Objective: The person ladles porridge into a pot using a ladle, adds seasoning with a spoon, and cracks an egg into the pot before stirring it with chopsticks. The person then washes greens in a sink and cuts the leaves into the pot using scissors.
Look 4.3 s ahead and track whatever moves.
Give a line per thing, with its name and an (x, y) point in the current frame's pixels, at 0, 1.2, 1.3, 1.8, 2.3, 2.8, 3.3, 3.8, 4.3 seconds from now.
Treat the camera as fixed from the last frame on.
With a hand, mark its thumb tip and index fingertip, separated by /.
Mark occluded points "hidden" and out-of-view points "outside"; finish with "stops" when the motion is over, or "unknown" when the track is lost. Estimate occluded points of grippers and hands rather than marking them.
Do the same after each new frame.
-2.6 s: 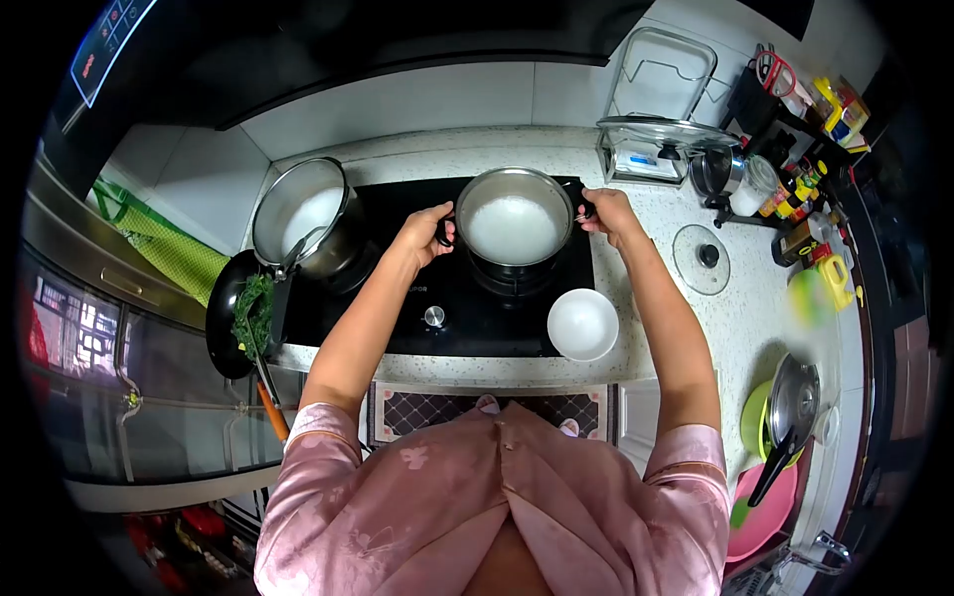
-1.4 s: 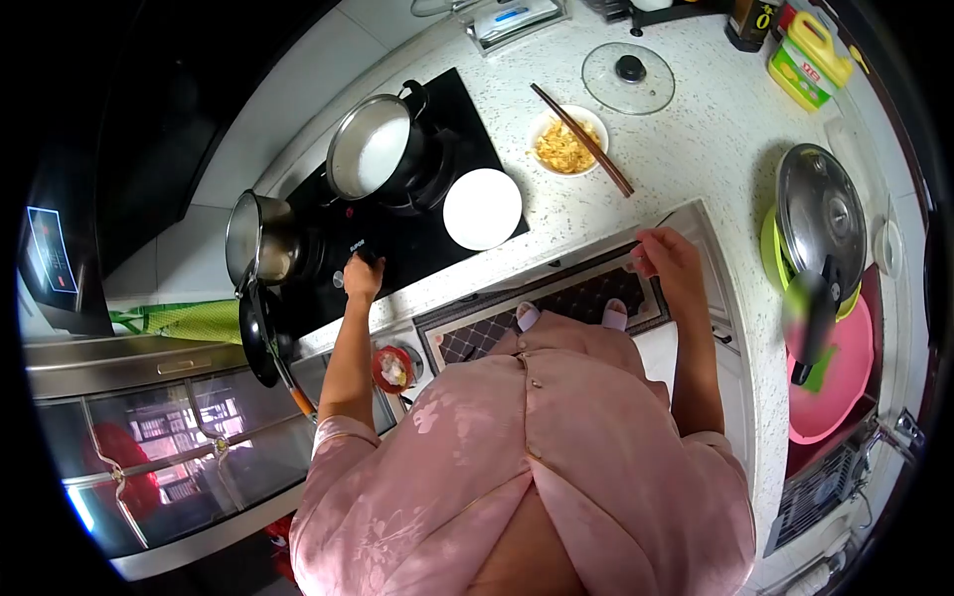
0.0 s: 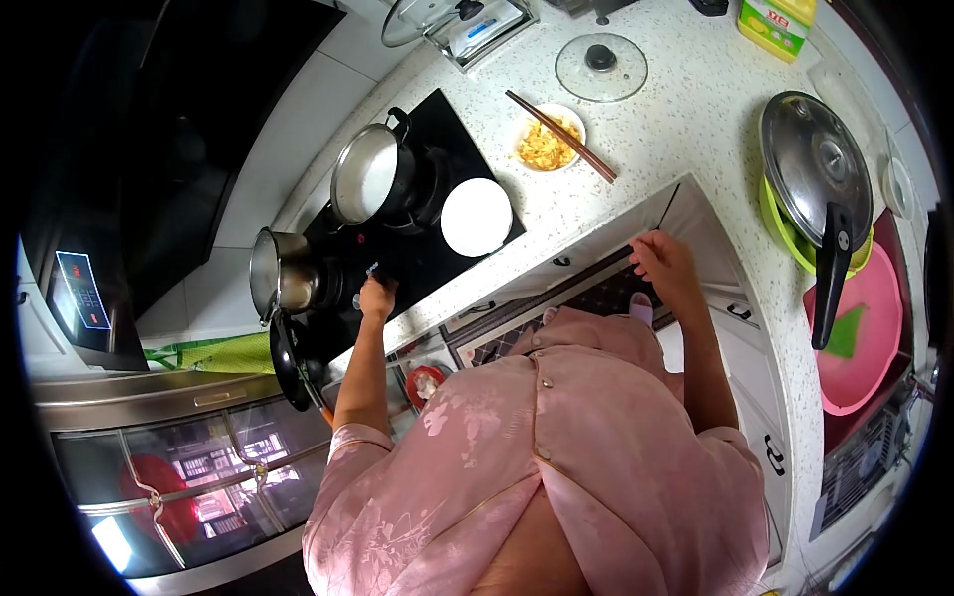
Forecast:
seasoning box with pink lid: outside outside outside outside outside outside outside outside (620, 44)
left hand: (395, 281)/(381, 276) (395, 283)/(382, 278) (395, 283)/(381, 277) (396, 284)/(375, 278) (425, 202)/(411, 213) outside outside outside (565, 44)/(601, 62)
right hand: (640, 245)/(633, 245) (635, 253)/(632, 255) (636, 254)/(632, 254) (633, 255)/(629, 257) (671, 250)/(666, 247) (783, 265)/(774, 256) (812, 156)/(806, 151) (855, 204)/(849, 193) (775, 114)/(761, 114)

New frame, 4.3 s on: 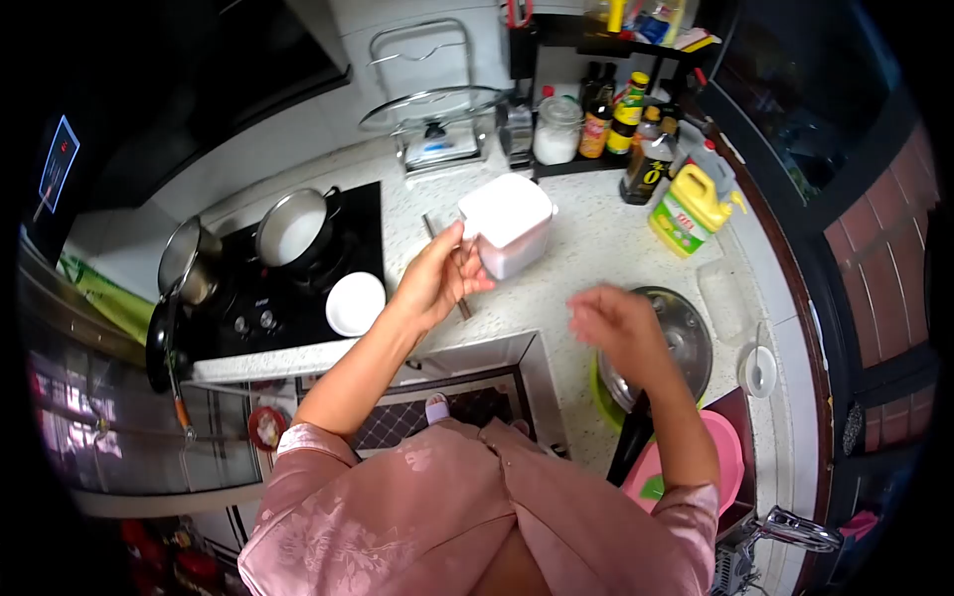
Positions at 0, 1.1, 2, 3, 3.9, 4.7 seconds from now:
seasoning box with pink lid: (508, 225) (223, 298) (235, 295) (237, 301) (250, 321) (242, 335)
small white plastic spoon: hidden (260, 289) (264, 311) hidden (274, 235) (282, 196)
left hand: (455, 223)/(475, 242) (247, 337)/(246, 327) (262, 335)/(258, 328) (262, 336)/(260, 325) (267, 356)/(264, 357) (260, 371)/(261, 365)
right hand: (581, 313)/(573, 310) (268, 288)/(274, 288) (273, 306)/(274, 301) unknown

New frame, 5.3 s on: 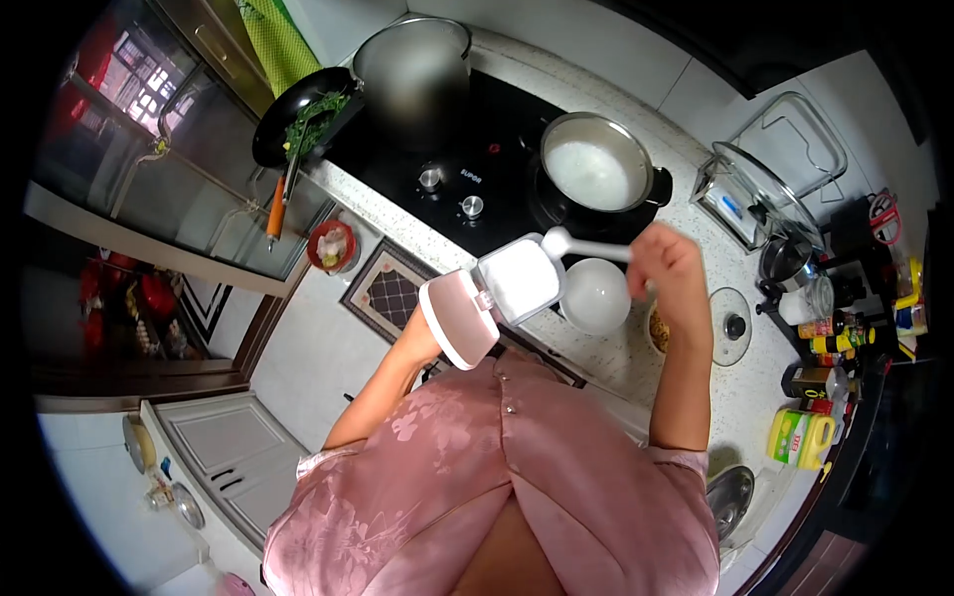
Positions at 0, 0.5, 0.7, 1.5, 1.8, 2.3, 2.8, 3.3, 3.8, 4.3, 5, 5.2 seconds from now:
seasoning box with pink lid: (517, 280) (524, 285) (521, 285) (507, 274) (492, 271) (512, 269) (546, 277) (638, 307) (582, 297) (711, 349) (904, 265) (890, 252)
small white plastic spoon: (584, 247) (544, 283) (542, 283) (614, 176) (630, 162) (644, 182) (666, 211) (720, 302) (685, 206) (737, 368) hidden hidden
left hand: (475, 308)/(480, 294) (492, 321)/(490, 310) (486, 321)/(485, 306) (466, 304)/(471, 289) (452, 301)/(456, 282) (464, 282)/(467, 272) (510, 287)/(501, 284) (606, 321)/(610, 305) (548, 307)/(540, 308) (698, 351)/(705, 346) (910, 283)/(898, 285) (906, 282)/(892, 270)
right hand: (633, 243)/(635, 258) (559, 292)/(567, 304) (559, 291)/(564, 302) (653, 184)/(649, 202) (665, 171)/(659, 188) (683, 201)/(673, 219) (709, 236)/(699, 252) (753, 322)/(744, 337) (709, 219)/(704, 232) (771, 403)/(759, 420) (763, 555)/(751, 555) (766, 556)/(755, 555)

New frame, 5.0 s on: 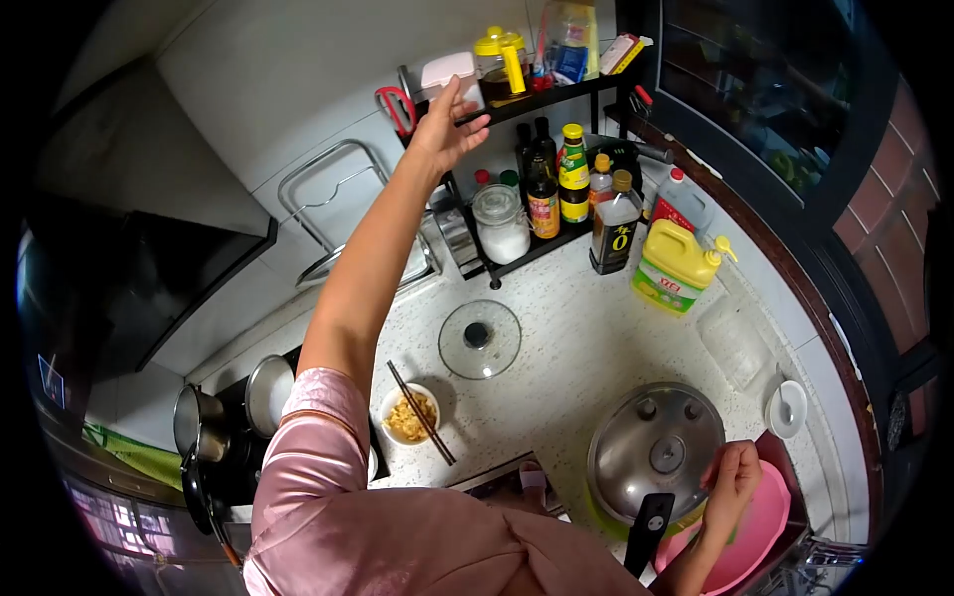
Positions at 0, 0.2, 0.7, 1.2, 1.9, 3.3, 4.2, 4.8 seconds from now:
left hand: (453, 79)/(468, 97) (464, 79)/(471, 93) (398, 416)/(396, 426) outside outside outside outside outside
right hand: (736, 445)/(722, 460) (748, 435)/(733, 448) (598, 447)/(594, 459) outside outside outside outside outside

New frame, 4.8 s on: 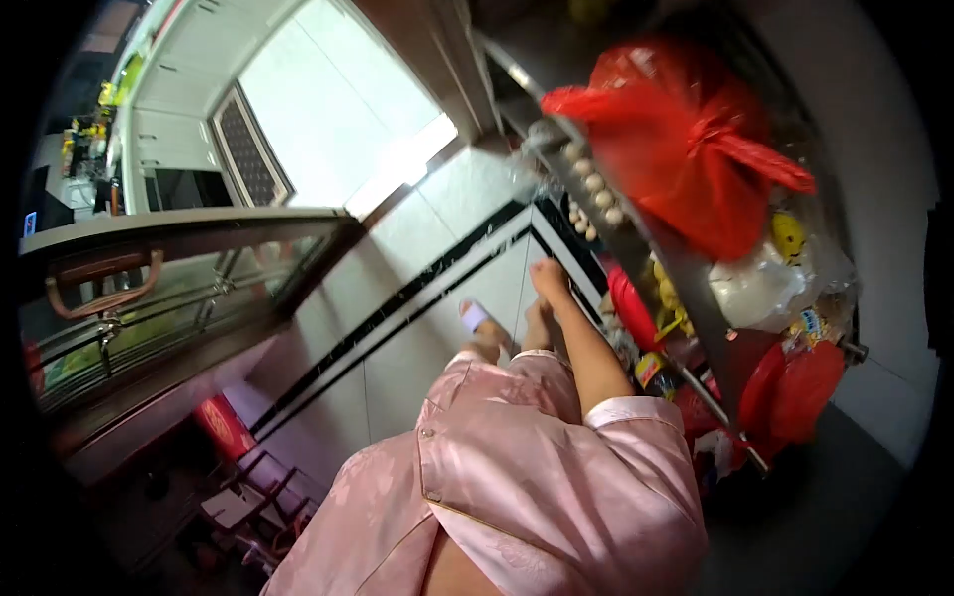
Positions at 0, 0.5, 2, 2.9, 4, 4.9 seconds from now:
egg: hidden hidden (511, 236) (289, 86) (205, 19) (115, 160)
left hand: (400, 467)/(400, 468) (439, 357)/(442, 362) (453, 300)/(458, 305) (273, 168)/(279, 174) (179, 91)/(184, 94) (122, 162)/(126, 161)
right hand: (530, 267)/(536, 269) (570, 260)/(573, 261) (517, 240)/(514, 232) (286, 79)/(291, 89) (202, 17)/(206, 19) (115, 160)/(115, 163)

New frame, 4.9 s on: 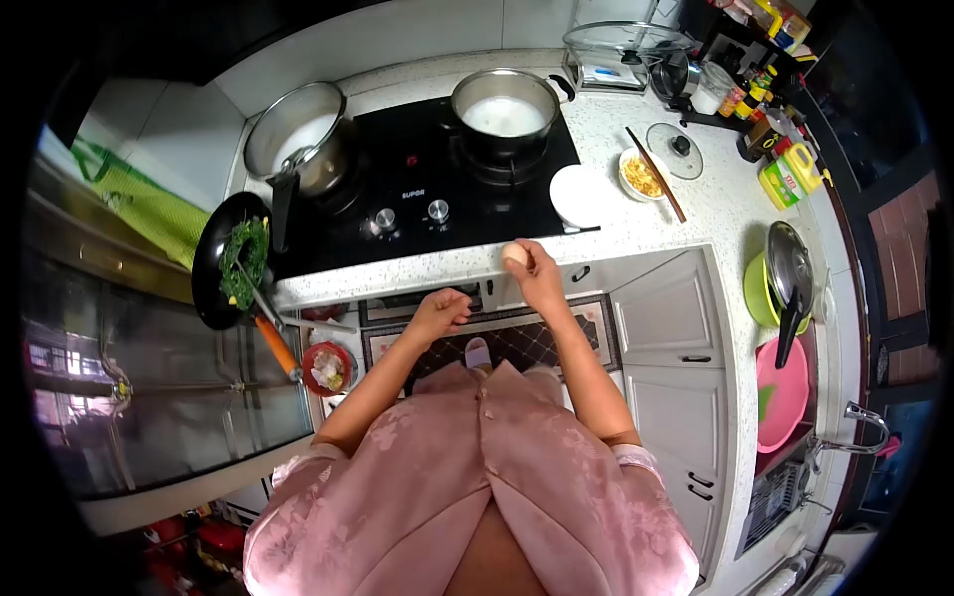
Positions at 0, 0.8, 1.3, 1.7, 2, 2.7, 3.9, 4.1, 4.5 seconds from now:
egg: (514, 255) (578, 126) (578, 117) (590, 90) (579, 107) (543, 61) (508, 84) stops
left hand: (464, 301)/(467, 306) (517, 223)/(518, 230) (497, 211)/(499, 215) (537, 142)/(540, 148) (532, 171)/(534, 172) (542, 64)/(534, 49) (510, 94)/(500, 86) stops
right hand: (505, 264)/(512, 246) (577, 132)/(581, 120) (576, 119)/(581, 114) (584, 97)/(586, 97) (575, 113)/(584, 107) (550, 47)/(536, 56) (516, 92)/(506, 84) stops

